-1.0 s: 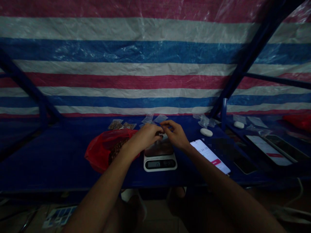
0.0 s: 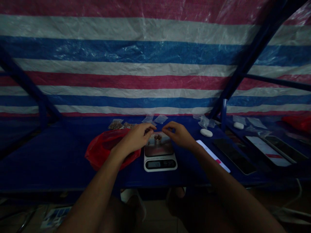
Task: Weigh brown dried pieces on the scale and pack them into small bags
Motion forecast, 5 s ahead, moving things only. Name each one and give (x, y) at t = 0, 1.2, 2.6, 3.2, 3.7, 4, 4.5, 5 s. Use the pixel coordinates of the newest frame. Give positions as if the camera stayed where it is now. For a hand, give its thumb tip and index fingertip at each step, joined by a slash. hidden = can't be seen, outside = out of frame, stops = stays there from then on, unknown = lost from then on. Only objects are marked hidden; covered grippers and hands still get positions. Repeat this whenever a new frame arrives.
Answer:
left hand: (153, 132)/(158, 130) (158, 136)/(160, 137) (135, 155)/(135, 151) (122, 145)/(123, 147) (119, 147)/(123, 146) (118, 146)/(123, 145) (155, 133)/(160, 133) (158, 134)/(163, 138)
right hand: (162, 131)/(160, 132) (187, 144)/(185, 147) (160, 133)/(158, 136) (163, 133)/(160, 135) (161, 136)/(157, 138) (163, 135)/(160, 136) (163, 130)/(161, 131) (165, 130)/(162, 129)

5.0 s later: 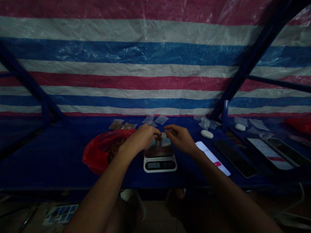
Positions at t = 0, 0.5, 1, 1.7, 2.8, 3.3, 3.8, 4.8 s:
left hand: (158, 135)/(163, 139) (159, 135)/(164, 134) (150, 140)/(152, 144) (153, 134)/(157, 136) (158, 134)/(164, 133) (159, 136)/(166, 132) (159, 135)/(166, 131) (152, 126)/(157, 119)
right hand: (165, 131)/(162, 130) (165, 132)/(162, 130) (181, 144)/(179, 144) (166, 137)/(163, 137) (163, 130)/(161, 129) (164, 129)/(162, 128) (165, 129)/(163, 129) (152, 132)/(147, 128)

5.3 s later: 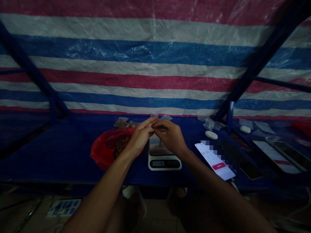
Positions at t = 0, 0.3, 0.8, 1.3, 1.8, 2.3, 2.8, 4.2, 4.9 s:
left hand: (155, 130)/(159, 118) (154, 134)/(158, 119) (141, 146)/(147, 144) (146, 142)/(149, 144) (156, 135)/(159, 134) (160, 133)/(164, 132) (160, 133)/(164, 132) (157, 135)/(162, 127) (155, 142)/(155, 142)
right hand: (155, 130)/(152, 128) (153, 131)/(150, 130) (168, 136)/(165, 135) (165, 139)/(163, 139) (168, 134)/(165, 134) (166, 134)/(162, 136) (167, 130)/(167, 129) (162, 131)/(161, 128) (168, 128)/(165, 126)

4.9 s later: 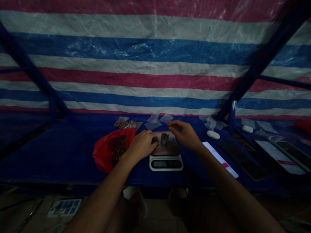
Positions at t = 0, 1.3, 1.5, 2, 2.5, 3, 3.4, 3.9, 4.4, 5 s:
small clear zip bag: (154, 118) (154, 118) (154, 118) (154, 118) (151, 112) (159, 119) (158, 125) (161, 120) (141, 129) (155, 139)
left hand: (157, 142)/(156, 142) (159, 127)/(162, 127) (139, 115)/(143, 112) (148, 112)/(143, 110) (151, 114)/(146, 109) (150, 128)/(150, 109) (149, 135)/(150, 126) (148, 125)/(149, 128) (134, 120)/(135, 125) (159, 150)/(159, 128)
right hand: (169, 127)/(166, 126) (174, 125)/(171, 124) (176, 126)/(174, 126) (178, 127)/(174, 126) (178, 127)/(175, 126) (172, 123)/(171, 113) (169, 120)/(169, 116) (168, 121)/(168, 117) (171, 135)/(168, 127) (165, 141)/(163, 135)

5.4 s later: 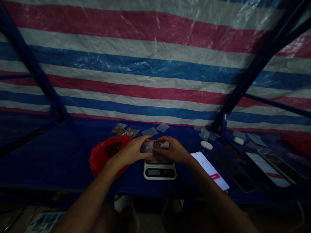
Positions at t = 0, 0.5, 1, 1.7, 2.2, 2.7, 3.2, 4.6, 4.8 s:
small clear cup: (163, 145) (161, 148) (159, 145) (160, 137) (163, 146) (163, 146) (158, 147) stops
small clear zip bag: (148, 148) (149, 147) (150, 147) (149, 138) (143, 128) (142, 128) (144, 135) stops
portion of brown dried pieces: (157, 145) (156, 147) (153, 147) (148, 141) (146, 140) (145, 139) stops
pinch of brown dried pieces: hidden hidden hidden hidden hidden hidden (122, 155) (161, 140) (160, 142)
left hand: (151, 154)/(153, 137) (154, 153)/(156, 136) (155, 152)/(156, 135) (154, 145)/(151, 129) (149, 129)/(144, 121) (148, 128)/(141, 121) (118, 162)/(122, 157) (158, 141)/(164, 144) (159, 143)/(165, 143)
right hand: (157, 150)/(156, 143) (157, 151)/(153, 145) (159, 150)/(152, 143) (157, 143)/(154, 130) (163, 148)/(159, 140) (160, 149)/(157, 141) (160, 144)/(160, 134) (169, 137)/(167, 134) (169, 137)/(167, 134)

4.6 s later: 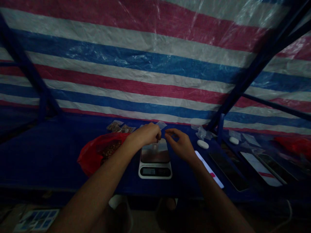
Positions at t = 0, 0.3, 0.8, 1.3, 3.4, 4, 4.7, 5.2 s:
pinch of brown dried pieces: (157, 138) (157, 141) (154, 146) stops
left hand: (155, 140)/(160, 143) (156, 142)/(162, 142) (157, 134)/(162, 137) (149, 139)/(151, 140) (110, 153)/(117, 156) (121, 150)/(125, 151) (155, 141)/(159, 142) (156, 140)/(159, 138)
right hand: (166, 135)/(164, 132) (166, 135)/(164, 132) (166, 135)/(164, 132) (166, 135)/(164, 132) (129, 145)/(125, 148) (154, 141)/(150, 139) (158, 133)/(156, 132) (160, 135)/(157, 133)

